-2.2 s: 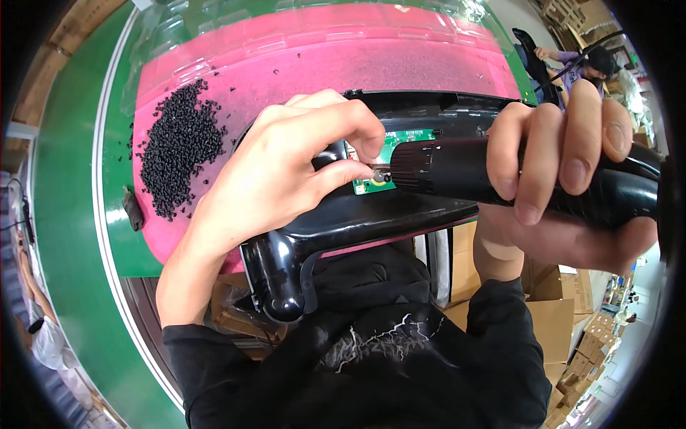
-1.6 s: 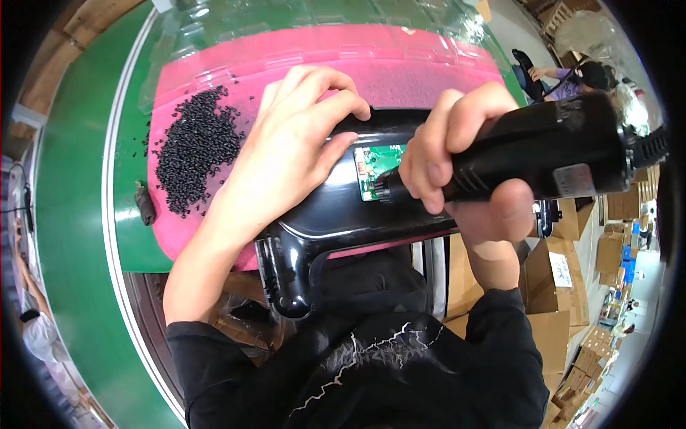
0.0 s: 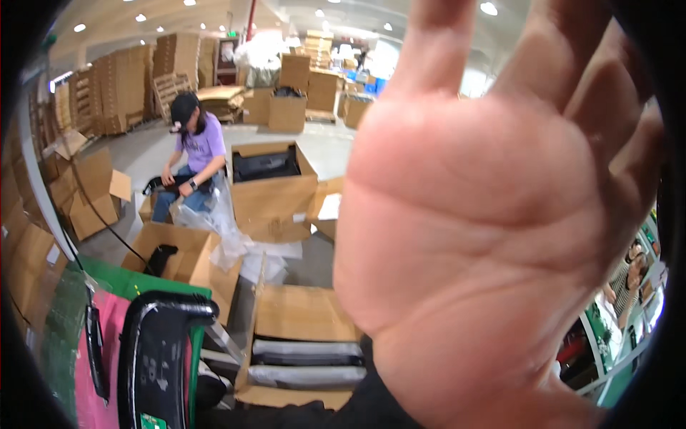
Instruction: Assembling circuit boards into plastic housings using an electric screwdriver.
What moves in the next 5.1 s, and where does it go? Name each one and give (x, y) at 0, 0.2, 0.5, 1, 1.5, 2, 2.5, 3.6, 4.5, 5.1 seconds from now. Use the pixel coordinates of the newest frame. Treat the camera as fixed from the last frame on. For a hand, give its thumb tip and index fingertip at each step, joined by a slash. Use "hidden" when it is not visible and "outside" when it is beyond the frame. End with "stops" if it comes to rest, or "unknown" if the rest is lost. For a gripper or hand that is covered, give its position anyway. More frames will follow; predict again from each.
black plastic housing: (308, 359) (308, 359) (308, 359) (308, 359) (308, 359) (308, 368) (316, 356) (189, 408) (195, 417) (182, 425)
right hand: (379, 352)/(520, 98) (384, 294)/(457, 177) (288, 268)/(295, 265) (319, 389)/(329, 381) (305, 387)/(311, 375) (316, 352)/(323, 358) (336, 332)/(333, 339) (133, 420)/(127, 417) unknown

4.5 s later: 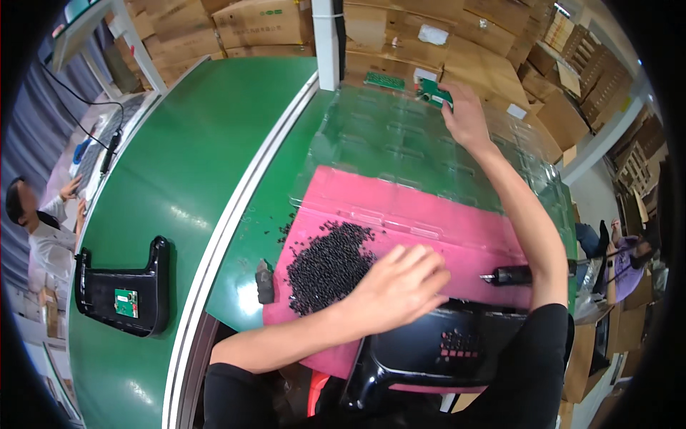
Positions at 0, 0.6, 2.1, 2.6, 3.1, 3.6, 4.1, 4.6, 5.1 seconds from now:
black electric screwdriver: (520, 276) (520, 276) (520, 276) (520, 276) (524, 246) (530, 272) (483, 352) (462, 348) (504, 325)
black plastic housing: (445, 345) (428, 325) stops
green circuit board: (435, 93) (474, 357) (445, 334) (439, 334) (423, 316) stops
left hand: (436, 299)/(443, 277) (423, 350)/(461, 323) (405, 347)/(433, 313) (412, 344)/(435, 311) (371, 236)/(371, 230) (400, 284)/(400, 276) (405, 320)/(410, 312) (397, 320)/(405, 308) (392, 316)/(396, 310)
right hand: (448, 104)/(442, 88) (502, 348)/(507, 340) (463, 352)/(479, 323) (464, 359)/(482, 318) (566, 259)/(571, 241) (584, 297)/(552, 253) (532, 409)/(532, 361) (508, 410)/(499, 352) (536, 346)/(508, 305)

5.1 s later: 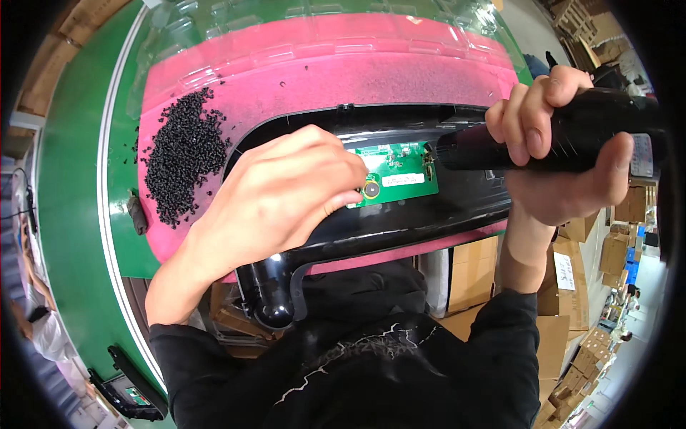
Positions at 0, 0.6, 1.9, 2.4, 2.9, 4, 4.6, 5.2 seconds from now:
black electric screwdriver: (547, 137) (540, 126) (542, 224) (531, 214) (508, 133) (510, 175) (510, 192) (531, 192)
left hand: (349, 193)/(349, 178) (356, 210)/(350, 201) (373, 208)/(368, 185) (360, 198)/(361, 174) (334, 165)/(329, 153) (354, 188)/(351, 171) (352, 167)/(351, 157) (360, 199)/(357, 180)
right hand: (639, 157)/(556, 88) (629, 150)/(533, 88) unknown

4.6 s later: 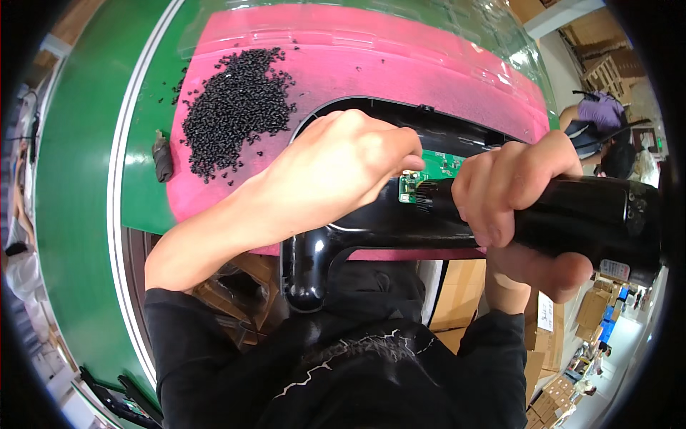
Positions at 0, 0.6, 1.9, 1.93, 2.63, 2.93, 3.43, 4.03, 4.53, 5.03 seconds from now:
black electric screwdriver: (536, 209) (550, 216) (559, 166) (559, 160) (562, 145) (563, 139) stops
black plastic housing: (429, 191) (429, 191) (434, 194) (431, 198) (368, 80) hidden (35, 188) (80, 341) stops
green circuit board: (431, 175) (431, 175) (434, 185) (433, 189) (242, 165) hidden hidden hidden hidden hidden
black plastic housing: hidden hidden hidden hidden (421, 283) (421, 283) (421, 283) (409, 275) (407, 267) (486, 306)
left hand: (405, 162)/(406, 153) (406, 192)/(407, 175) (367, 132)/(381, 103) (369, 135)/(380, 109) (128, 189)/(124, 164) unknown
right hand: (588, 331)/(529, 193) (634, 322)/(624, 213) (609, 145)/(583, 127) (598, 128)/(584, 120) (537, 278)/(542, 280) (407, 282)/(408, 281) (395, 276)/(400, 277) (389, 275)/(389, 275) (390, 276)/(393, 279) (473, 311)/(474, 311)

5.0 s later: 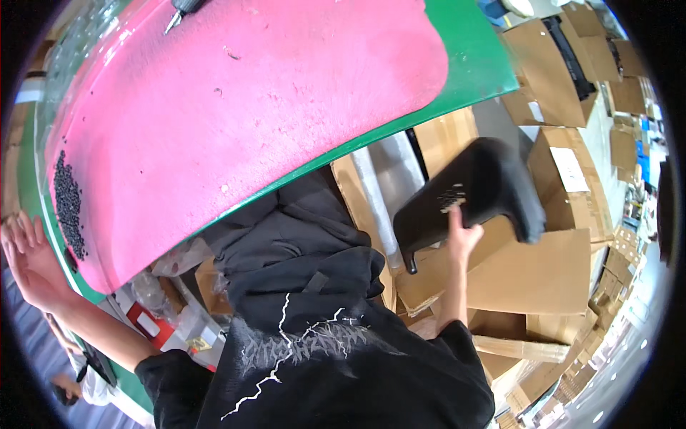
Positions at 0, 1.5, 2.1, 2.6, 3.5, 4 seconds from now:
black plastic housing: (466, 195) (180, 163) (189, 132) stops
green circuit board: hidden (60, 40) (32, 112) (116, 131) (172, 141) (169, 135)
right hand: (453, 207)/(459, 205) (63, 54)/(64, 37) unknown

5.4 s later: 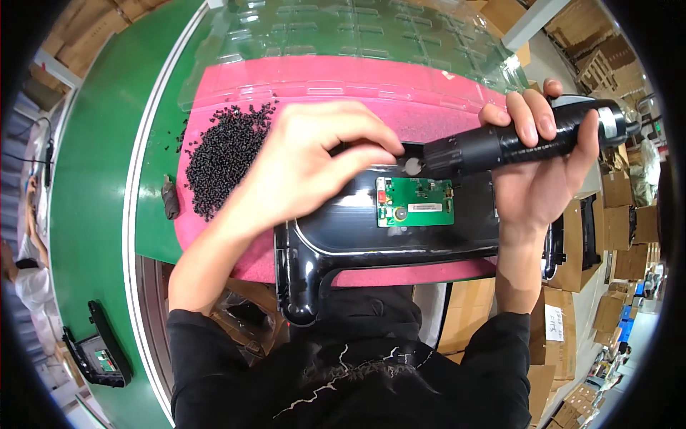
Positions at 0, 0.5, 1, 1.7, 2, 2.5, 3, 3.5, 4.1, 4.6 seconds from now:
black electric screwdriver: (520, 139) (518, 159) (500, 159) (498, 152) (502, 155) (511, 145) (507, 143) (492, 135) (479, 168) (463, 165)
left hand: (382, 157)/(388, 144) (404, 165)/(410, 146) (404, 193)/(412, 156) (405, 188)/(406, 164) (406, 185)/(406, 171) (395, 181)/(399, 172) (388, 202)/(386, 191) (381, 199)/(381, 189) (394, 198)/(392, 184) (382, 186)/(385, 173)
right hand: (595, 118)/(562, 88) (612, 180)/(583, 140) (598, 188)/(568, 147) (591, 182)/(561, 140) (587, 203)/(560, 153) (567, 146)/(533, 123) (552, 139)/(519, 120) (532, 134)/(498, 114) (580, 204)/(555, 155) (564, 220)/(541, 156)

